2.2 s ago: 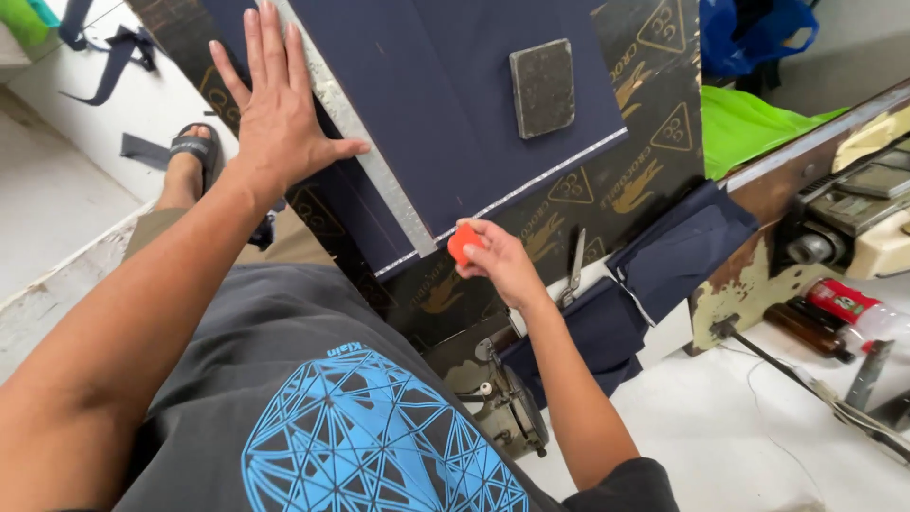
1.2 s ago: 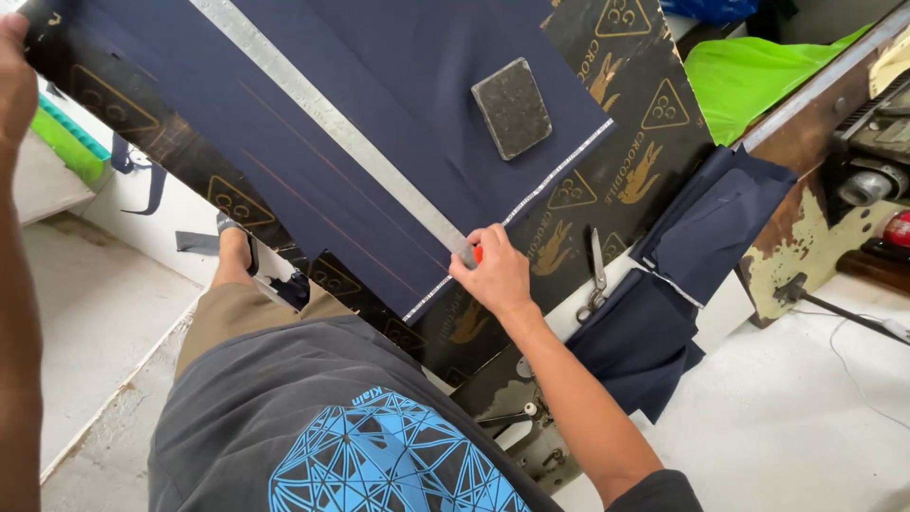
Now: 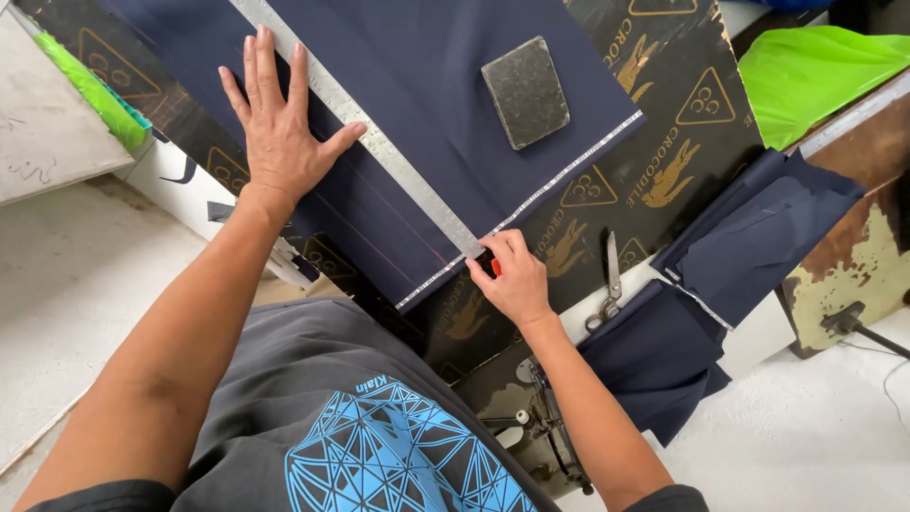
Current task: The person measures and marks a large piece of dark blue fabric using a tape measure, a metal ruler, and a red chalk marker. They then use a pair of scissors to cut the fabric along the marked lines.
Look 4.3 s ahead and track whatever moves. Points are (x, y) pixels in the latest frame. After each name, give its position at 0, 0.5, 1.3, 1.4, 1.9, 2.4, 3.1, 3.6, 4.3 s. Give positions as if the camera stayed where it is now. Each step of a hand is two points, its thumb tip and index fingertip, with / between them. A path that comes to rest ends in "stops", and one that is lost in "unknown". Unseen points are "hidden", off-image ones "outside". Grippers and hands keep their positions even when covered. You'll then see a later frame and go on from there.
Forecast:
L-shaped metal ruler: (348, 114) (365, 135) (323, 90) (315, 82) (342, 119) (335, 98) outside outside outside
red tailor's chalk: (496, 266) (496, 265) (379, 76) (335, 24) (287, 25) (518, 274) (425, 221) (335, 115) (319, 165)
left hand: (369, 122)/(302, 45) (371, 120)/(296, 40) (362, 126)/(282, 45) (360, 128)/(282, 44) (363, 143)/(275, 43) (360, 135)/(271, 32) outside outside outside
right hand: (471, 262)/(483, 246) (471, 259)/(484, 245) (365, 77)/(370, 78) (323, 27)/(332, 33) (290, 24)/(302, 35) (522, 273)/(503, 252) (394, 218)/(418, 211) (309, 113)/(327, 98) (301, 144)/(310, 152)

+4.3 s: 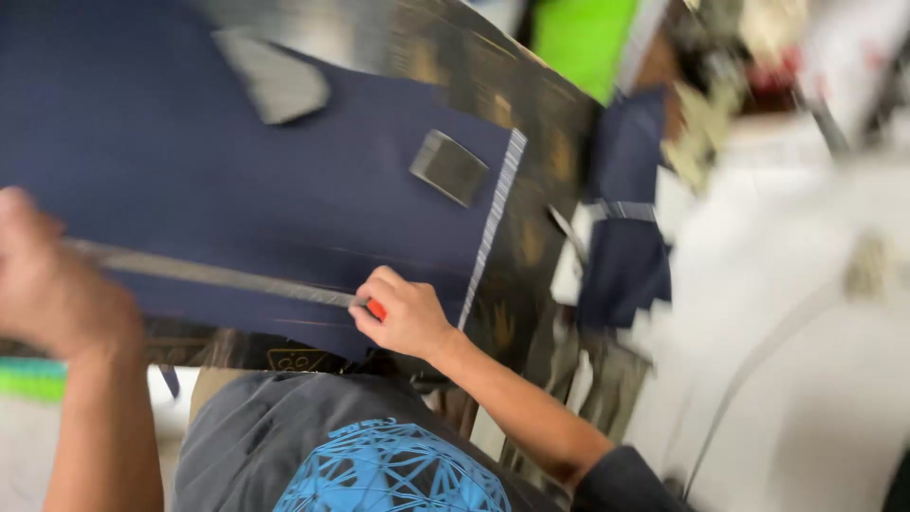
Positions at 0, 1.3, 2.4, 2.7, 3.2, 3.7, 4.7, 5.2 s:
L-shaped metal ruler: (199, 273) (492, 230) stops
red tailor's chalk: (375, 309) hidden (294, 228) (282, 226) (248, 245) (231, 249) (248, 242) (257, 285)
black straight ruler: hidden (517, 344) (130, 249) (156, 245) (149, 243) (136, 231) (123, 287) (144, 281)
left hand: (10, 197)/(47, 230) (347, 370)/(354, 356) (166, 254)/(52, 240) (174, 243)/(65, 234) (161, 245)/(48, 231) (177, 245)/(49, 230) (159, 302)/(33, 295) (156, 289)/(39, 282)
right hand: (356, 305)/(365, 305) (504, 400)/(501, 399) (285, 245)/(283, 237) (278, 232)/(280, 224) (260, 246)/(259, 251) (240, 251)/(250, 256) (254, 247)/(257, 244) (264, 290)/(271, 291)

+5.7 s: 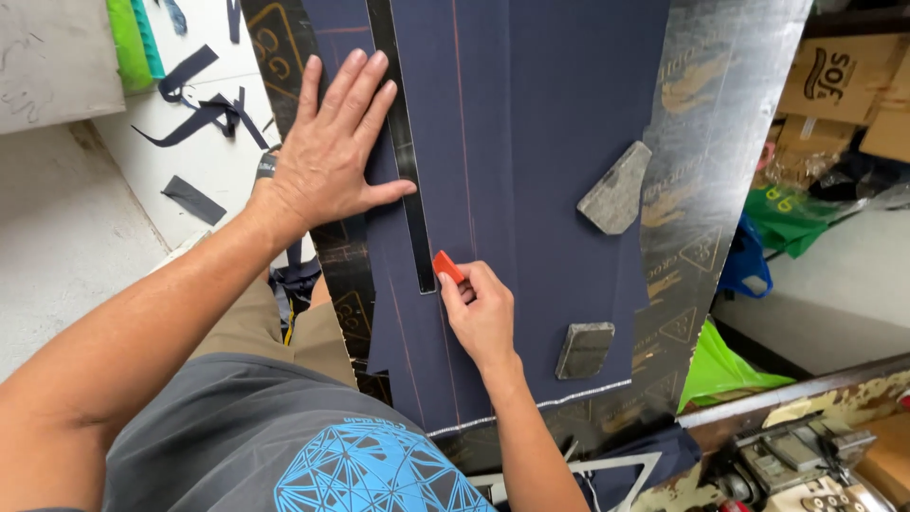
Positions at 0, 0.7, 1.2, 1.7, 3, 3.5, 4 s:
L-shaped metal ruler: (597, 464) (597, 464) (597, 464) (597, 464) (555, 497) (546, 498) (571, 493)
red tailor's chalk: (448, 267) (436, 220) outside (376, 412) outside stops
black straight ruler: (401, 137) (398, 134) (394, 138) (380, 288) outside stops
metal tailor's scissors: hidden hidden hidden hidden (548, 472) (550, 433) outside
left hand: (419, 189)/(392, 81) (411, 189)/(388, 82) (405, 188)/(383, 83) (357, 251)/(368, 250) (544, 459)/(566, 471) (543, 414)/(556, 423) (524, 482)/(512, 470)
right hand: (447, 275)/(446, 283) (435, 227)/(436, 239) outside (372, 423)/(378, 415) (459, 496)/(474, 508) outside outside/(484, 506)

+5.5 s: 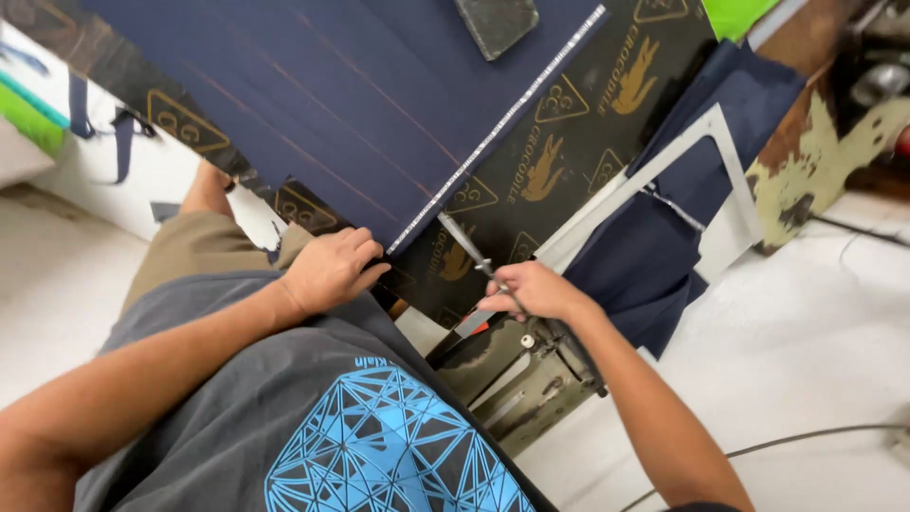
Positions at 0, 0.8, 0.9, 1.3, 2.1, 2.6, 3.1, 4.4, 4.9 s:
metal tailor's scissors: (481, 262) (447, 255) (446, 255) (448, 255) (420, 235) (404, 223) (381, 208) (308, 150) (303, 147)
narrow dark blue fabric strip: hidden hidden hidden hidden (364, 211) (358, 205) (344, 196) (306, 161) (264, 144)
left hand: (385, 267)/(373, 256) (403, 248)/(388, 253) (403, 248)/(387, 252) (402, 249)/(389, 251) (402, 253)/(389, 254) (402, 255)/(390, 255) (399, 254)/(390, 255) (403, 252)/(397, 253) (283, 170)/(255, 151)
right hand: (483, 309)/(491, 299) (455, 305)/(457, 278) (452, 303)/(455, 277) (450, 300)/(463, 286) (426, 282)/(435, 269) (408, 268)/(422, 254) (385, 253)/(399, 243) (314, 201)/(339, 190) (309, 197)/(328, 190)

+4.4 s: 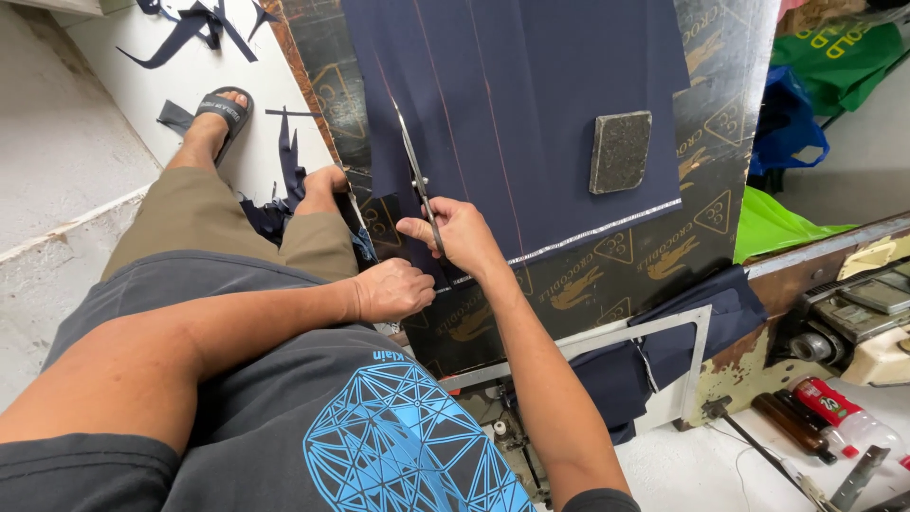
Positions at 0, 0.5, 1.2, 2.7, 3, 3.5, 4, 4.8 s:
metal tailor's scissors: (419, 182) (419, 178) (402, 144) (377, 56) (361, 15) outside outside outside
narrow dark blue fabric strip: (391, 178) (389, 157) (378, 134) (371, 98) (370, 109) (369, 100) (365, 88) (359, 60)
left hand: (432, 299)/(423, 296) (390, 186)/(378, 159) (384, 169)/(373, 168) (382, 167)/(372, 163) (381, 164)/(372, 162) (381, 166)/(372, 162) (380, 162)/(370, 161) (380, 164)/(366, 167)
right hand: (401, 226)/(422, 226) (401, 221)/(416, 222) (381, 188)/(397, 190) (357, 101)/(372, 110) (334, 59)/(358, 78) (322, 23)/(349, 49) outside/(338, 22) outside

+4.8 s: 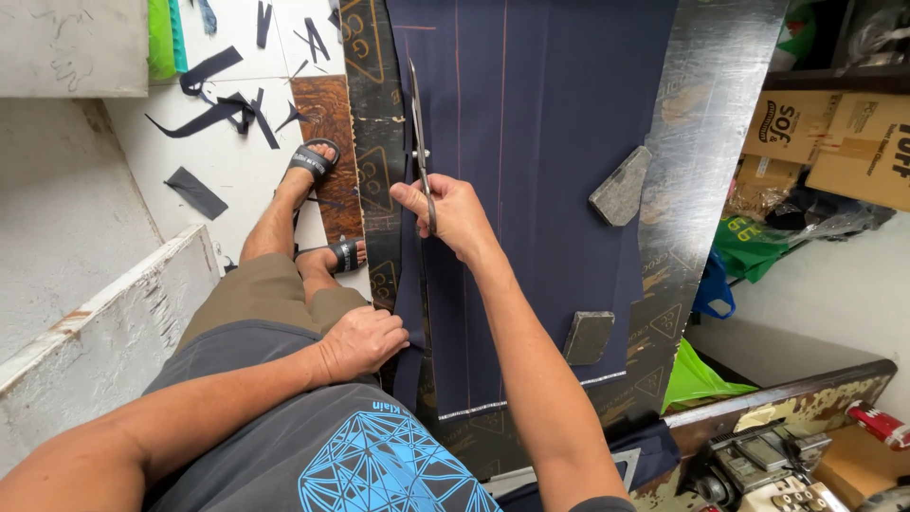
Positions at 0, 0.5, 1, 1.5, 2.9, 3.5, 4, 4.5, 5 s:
metal tailor's scissors: (421, 154) (419, 125) (417, 120) (434, 121) (402, 464) (473, 476) (482, 446) (480, 442) (478, 429)
narrow dark blue fabric strip: (408, 253) (408, 247) (408, 242) (410, 239) (264, 108) hidden hidden hidden hidden
left hand: (411, 341)/(397, 338) (409, 340)/(397, 337) (409, 339)/(395, 336) (408, 337)/(396, 333) (262, 111)/(251, 92) (429, 415)/(449, 408) (449, 427)/(460, 414) (444, 426)/(455, 413) (442, 426)/(455, 413)
right hand: (391, 185)/(408, 201) (387, 155)/(406, 178) (386, 152)/(406, 173) (417, 158)/(426, 171) (373, 465)/(360, 478) (447, 497)/(448, 493) (468, 485)/(473, 465) (466, 480)/(474, 468) (461, 468)/(470, 452)

